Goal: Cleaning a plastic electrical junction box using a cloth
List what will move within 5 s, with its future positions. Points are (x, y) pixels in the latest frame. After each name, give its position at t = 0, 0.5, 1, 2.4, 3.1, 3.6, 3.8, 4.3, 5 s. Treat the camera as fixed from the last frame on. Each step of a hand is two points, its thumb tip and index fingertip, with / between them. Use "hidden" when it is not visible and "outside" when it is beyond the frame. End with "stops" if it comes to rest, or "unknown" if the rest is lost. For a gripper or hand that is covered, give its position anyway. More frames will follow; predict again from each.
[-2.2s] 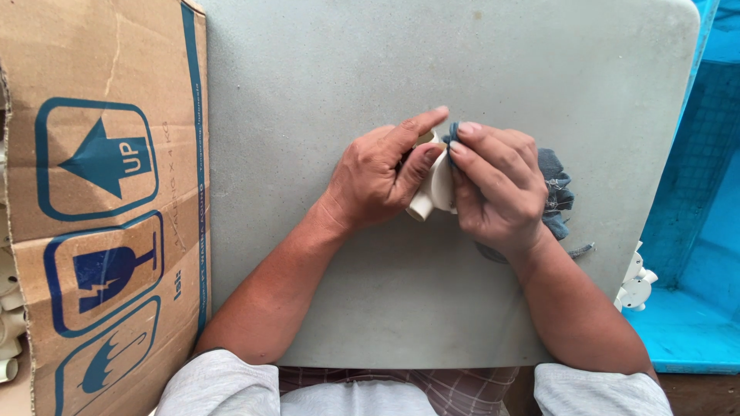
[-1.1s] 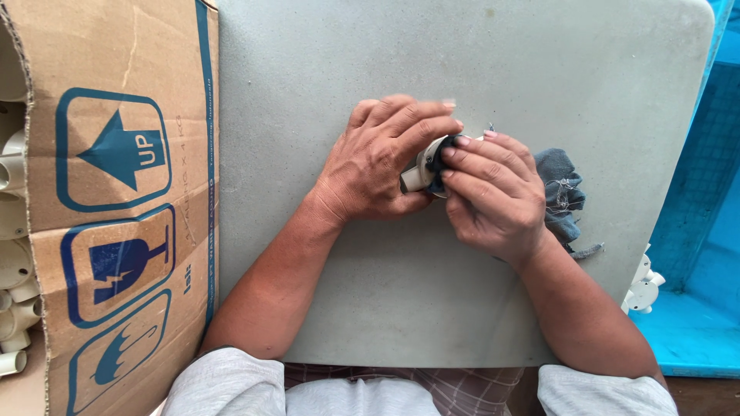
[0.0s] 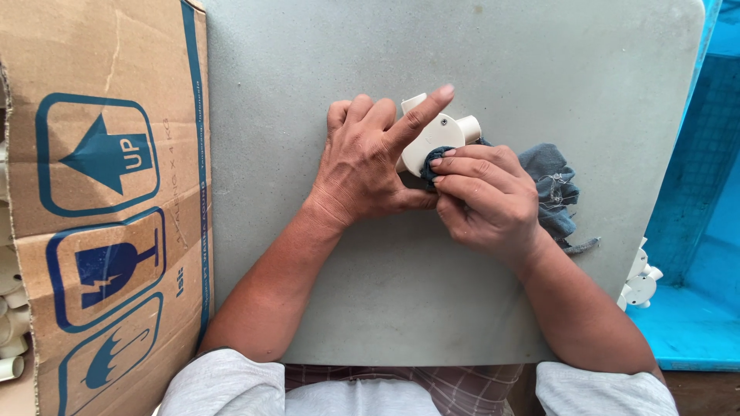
white round plastic junction box: (435, 141) (430, 141) (433, 144) (430, 158) (431, 149) stops
left hand: (454, 199)/(445, 94) (449, 176)/(436, 106) (437, 197)/(440, 108) (451, 189)/(448, 110) (437, 186)/(446, 104) (440, 186)/(456, 108) stops
right hand: (443, 179)/(438, 185) (437, 182)/(434, 184) (441, 186)/(440, 183) (450, 165)/(444, 156) (454, 160)/(444, 158) (454, 157)/(446, 158) (448, 175)/(439, 169) (453, 164)/(444, 162) (453, 160)/(444, 161)

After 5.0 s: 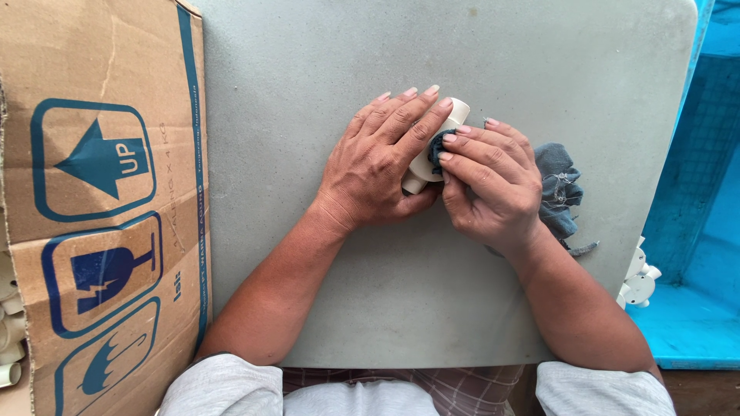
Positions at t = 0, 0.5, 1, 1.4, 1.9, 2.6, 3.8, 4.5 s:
white round plastic junction box: (428, 153) (427, 151) (435, 149) (434, 146) (432, 146) (433, 140) (430, 127) (424, 122)
left hand: (437, 181)/(448, 106) (439, 182)/(447, 104) (428, 182)/(450, 112) (440, 189)/(434, 112) (441, 196)/(435, 114) (433, 178)/(439, 109) (436, 171)/(443, 97) (430, 164)/(439, 102)
right hand: (450, 161)/(441, 162) (450, 164)/(441, 162) (461, 148)/(459, 146) (465, 152)/(458, 153) (457, 153)/(454, 148) (437, 179)/(430, 170) (451, 161)/(442, 161) (459, 174)/(463, 170)

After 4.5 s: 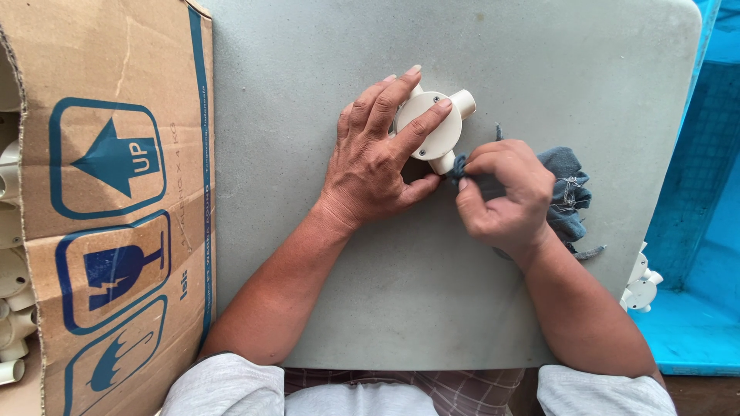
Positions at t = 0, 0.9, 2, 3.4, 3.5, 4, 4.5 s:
white round plastic junction box: (430, 125) (432, 128) (435, 129) (438, 142) (439, 141) (440, 134) (437, 141)
left hand: (435, 167)/(446, 106) (441, 167)/(449, 109) (427, 177)/(450, 109) (438, 176)/(443, 121) (439, 176)/(441, 121) (435, 172)/(440, 112) (439, 174)/(431, 122)

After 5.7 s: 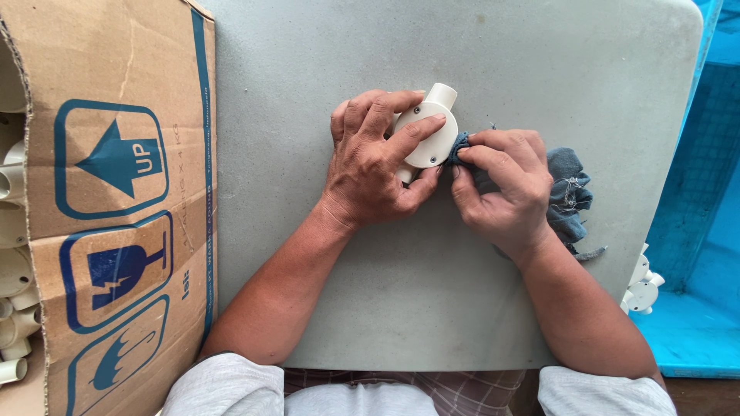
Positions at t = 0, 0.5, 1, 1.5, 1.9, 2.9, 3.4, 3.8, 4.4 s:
left hand: (434, 165)/(439, 124) (434, 167)/(439, 123) (436, 165)/(440, 124) (436, 165)/(440, 124) (438, 163)/(439, 123) (437, 161)/(435, 115) (428, 191)/(447, 115) (438, 183)/(435, 127) (443, 176)/(451, 120)
right hand: (457, 159)/(462, 157) (457, 159)/(461, 157) (458, 158)/(463, 156) (467, 167)/(472, 165) (464, 162)/(467, 164) (466, 151)/(466, 152) (477, 151)/(473, 152) (459, 153)/(462, 154) (477, 147)/(477, 145)

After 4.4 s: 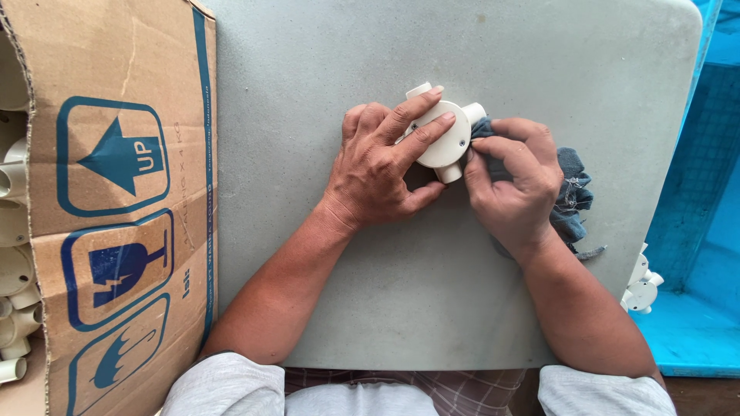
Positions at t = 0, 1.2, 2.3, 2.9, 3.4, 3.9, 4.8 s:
white round plastic junction box: (439, 134) (435, 128) (430, 134) (431, 142) (431, 146) stops
left hand: (443, 176)/(452, 119) (433, 175)/(447, 114) (434, 175)/(450, 125) (441, 162)/(447, 128) (444, 163)/(454, 144) (440, 180)/(454, 139) (440, 186)/(454, 130)
right hand: (477, 147)/(477, 145) (467, 177)/(466, 178) (480, 175)/(474, 174) (458, 168)/(455, 172) (475, 167)/(480, 165) (468, 156)/(469, 153) (475, 153)/(466, 141)

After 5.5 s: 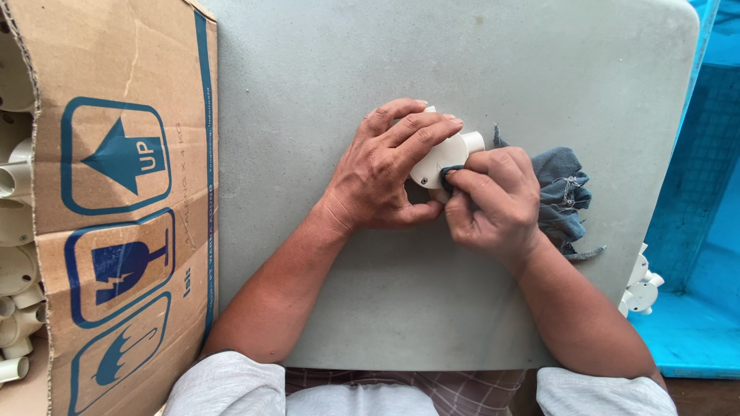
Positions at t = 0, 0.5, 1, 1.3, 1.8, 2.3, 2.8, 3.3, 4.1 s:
white round plastic junction box: (439, 156) (439, 155) (429, 144) (425, 146) (413, 188) (416, 181) (423, 189) (424, 187) (426, 182)
left hand: (442, 194)/(458, 128) (448, 188)/(459, 129) (431, 186)/(444, 117) (429, 185)/(444, 122) (430, 234)/(411, 158) (406, 224)/(414, 156) (408, 232)/(397, 174) (405, 210)/(399, 161) (413, 217)/(402, 149)
right hand: (462, 179)/(452, 178) (463, 165)/(462, 159) (467, 186)/(465, 190) (468, 184)/(483, 162) (433, 216)/(438, 179) (439, 195)/(442, 187) (468, 204)/(470, 181) (445, 213)/(458, 179) (449, 201)/(459, 172)

